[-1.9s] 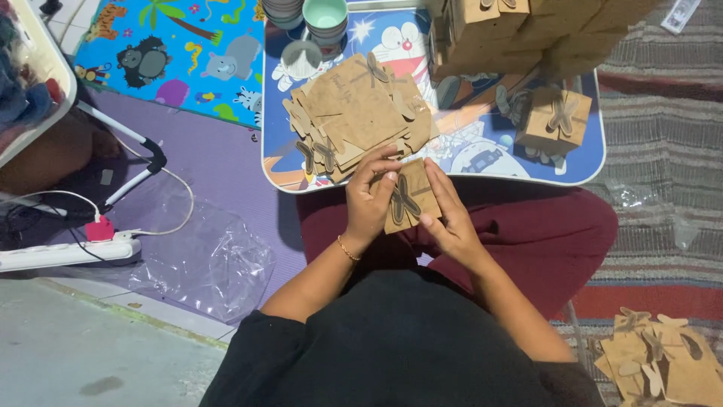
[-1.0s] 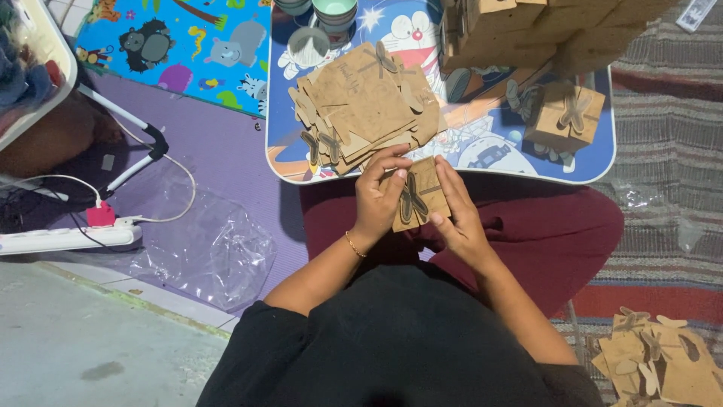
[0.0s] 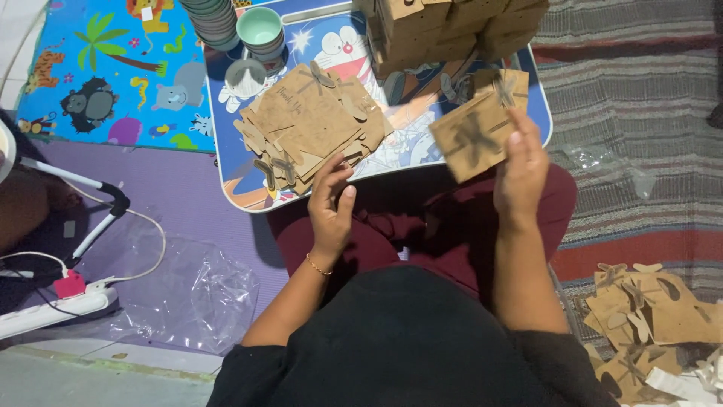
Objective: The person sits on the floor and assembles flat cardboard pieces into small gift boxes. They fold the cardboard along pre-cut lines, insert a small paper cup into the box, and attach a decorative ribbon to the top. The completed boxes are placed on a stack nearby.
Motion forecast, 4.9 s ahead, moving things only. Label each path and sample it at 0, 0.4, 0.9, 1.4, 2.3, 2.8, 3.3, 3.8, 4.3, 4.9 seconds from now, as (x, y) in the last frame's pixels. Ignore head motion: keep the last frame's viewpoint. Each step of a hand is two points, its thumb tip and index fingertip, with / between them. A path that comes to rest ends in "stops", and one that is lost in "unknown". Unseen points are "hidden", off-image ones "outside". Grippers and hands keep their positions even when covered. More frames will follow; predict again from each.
assembled brown gift box with bow: (473, 138) (513, 87) (513, 85) (517, 77) (524, 63) stops
foldable brown thank-you box: (307, 116) (307, 116) (307, 116) (307, 116) (309, 118) (305, 114) (352, 162) (384, 156) (378, 151) (376, 151)
assembled brown gift box with bow: (503, 86) (503, 86) (495, 116) (499, 107) (508, 95) stops
left hand: (352, 186)/(352, 172) (348, 187)/(347, 174) (351, 187)/(350, 174) (345, 186)/(344, 175) (318, 169)/(314, 156) (296, 159)/(303, 154) (323, 183)/(328, 185) (365, 213)/(323, 147) (373, 214)/(372, 160) (359, 178)/(366, 153)
right hand: (516, 133)/(512, 108) (531, 102)/(556, 82) (469, 105)/(551, 79) (480, 109)/(558, 84) (470, 145)/(538, 117) (434, 171)/(464, 135) (406, 180)/(404, 152) (417, 182)/(447, 127) (393, 198)/(427, 137) (395, 189)/(417, 140)

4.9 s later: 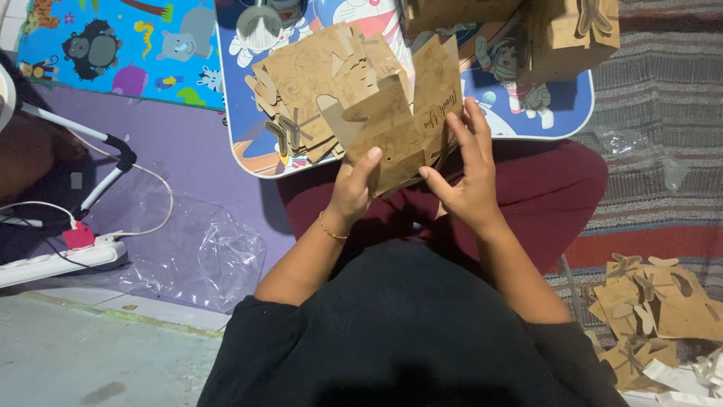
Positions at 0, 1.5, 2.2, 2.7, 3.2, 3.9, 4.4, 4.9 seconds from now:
foldable brown thank-you box: (401, 122) (393, 138) (406, 133) (424, 137) (404, 139) (405, 137) (396, 142) (403, 150)
left hand: (380, 151)/(389, 124) (371, 148)/(338, 101) (390, 147)/(334, 94) (390, 151)/(366, 111) (367, 138)/(393, 116) (349, 134)/(376, 103) (331, 133)/(377, 115) (406, 202)/(342, 98)
right hand: (419, 166)/(450, 113) (432, 161)/(438, 159) (463, 136)/(460, 146) (486, 133)/(480, 141) (455, 155)/(459, 159) (464, 160)/(466, 162) (479, 184)/(482, 154) (478, 187)/(480, 152)

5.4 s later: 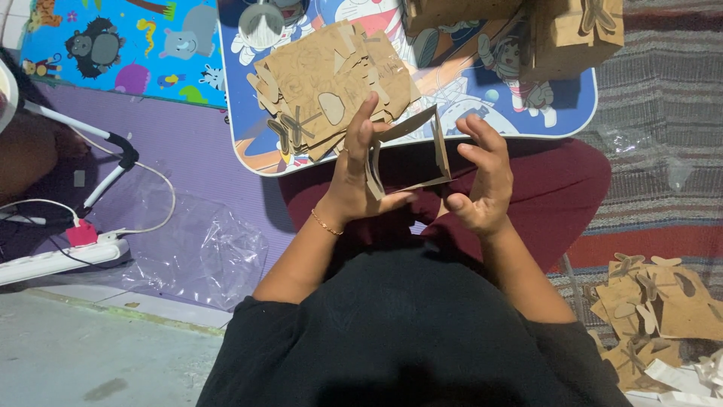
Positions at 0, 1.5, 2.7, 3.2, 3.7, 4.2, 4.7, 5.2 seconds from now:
foldable brown thank-you box: (409, 153) (424, 172) (430, 169) (431, 166) (434, 167) (433, 169) (431, 169) (438, 163)
left hand: (420, 198)/(366, 123) (427, 203)/(430, 140) (429, 213)/(433, 152) (407, 201)/(429, 145) (398, 183)/(429, 141) (411, 177)/(409, 122) (414, 191)/(396, 103) (401, 226)/(394, 113)
right hand: (448, 202)/(460, 147) (444, 168)/(443, 165) (460, 159)/(451, 128) (466, 163)/(456, 134) (465, 161)/(460, 130) (468, 168)/(466, 136) (465, 170)/(464, 137) (478, 161)/(480, 126)

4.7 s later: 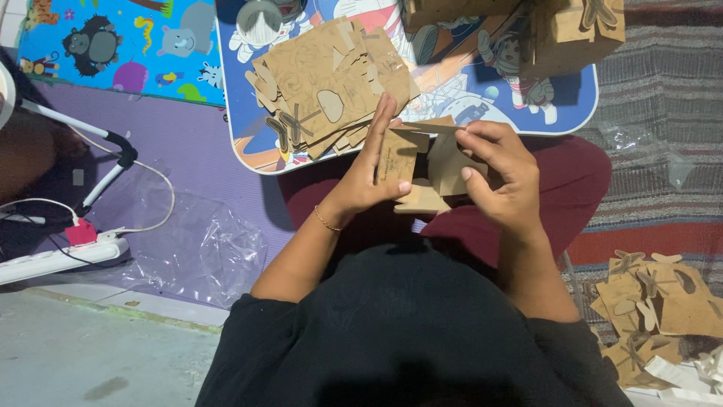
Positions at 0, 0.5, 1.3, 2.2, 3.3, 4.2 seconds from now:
foldable brown thank-you box: (429, 165) (437, 159) (431, 136) (426, 136) (434, 147) (427, 150)
left hand: (413, 187)/(394, 99) (399, 223)/(392, 109) (422, 189)/(405, 128) (428, 188)/(409, 132) (438, 206)/(427, 156) (430, 202)/(418, 152)
right hand: (463, 166)/(463, 132) (477, 158)/(479, 122) (475, 154)/(491, 116) (460, 164)/(463, 142) (447, 156)/(456, 154) (446, 147)/(448, 134)

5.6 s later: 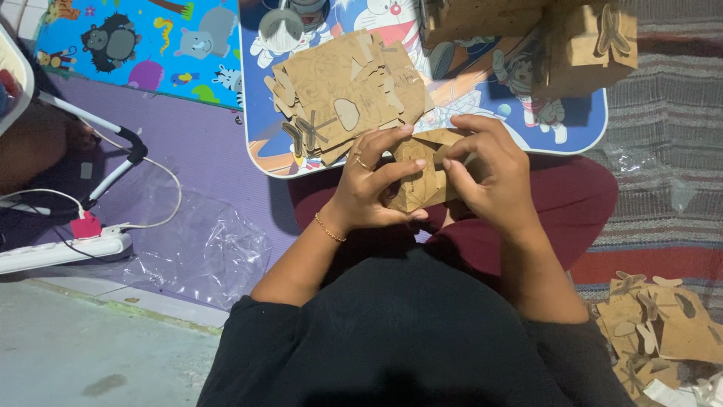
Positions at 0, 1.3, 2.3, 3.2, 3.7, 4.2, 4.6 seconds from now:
foldable brown thank-you box: (432, 172) (402, 174) (426, 164) (429, 170) (432, 168) (433, 167) (438, 163)
left hand: (433, 218)/(426, 166) (17, 131)/outside (416, 210)/(379, 123) (419, 223)/(403, 133) (429, 221)/(407, 140) (436, 223)/(410, 156) (436, 215)/(417, 149)
right hand: (445, 156)/(450, 153) (427, 203)/(441, 124) (439, 205)/(471, 123) (455, 187)/(447, 135) (454, 181)/(461, 133) (448, 170)/(474, 111) (444, 169)/(481, 105)

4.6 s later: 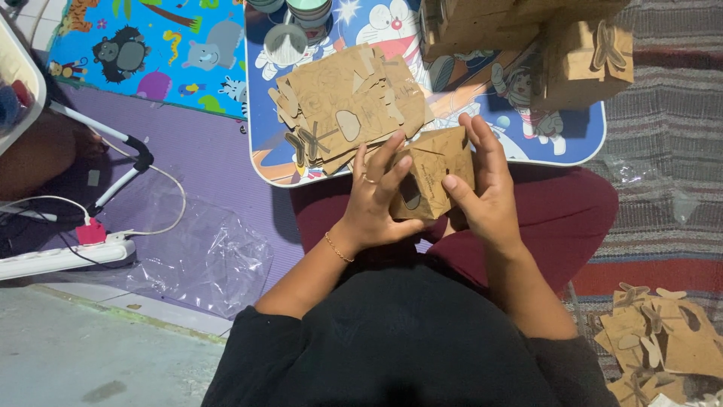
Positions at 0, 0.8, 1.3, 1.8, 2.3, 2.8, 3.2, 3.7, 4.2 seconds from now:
left hand: (432, 224)/(412, 159) (427, 218)/(437, 164) (431, 222)/(435, 163) (433, 222)/(437, 163) (432, 221)/(436, 163) (433, 222)/(435, 160) (434, 222)/(433, 160) (427, 212)/(433, 155) (429, 213)/(393, 128)
right hand: (440, 179)/(476, 116) (465, 162)/(479, 112) (463, 163)/(465, 120) (452, 169)/(457, 128) (455, 172)/(456, 131) (466, 165)/(455, 134) (457, 169)/(459, 131) (454, 177)/(450, 138) (458, 194)/(457, 135)

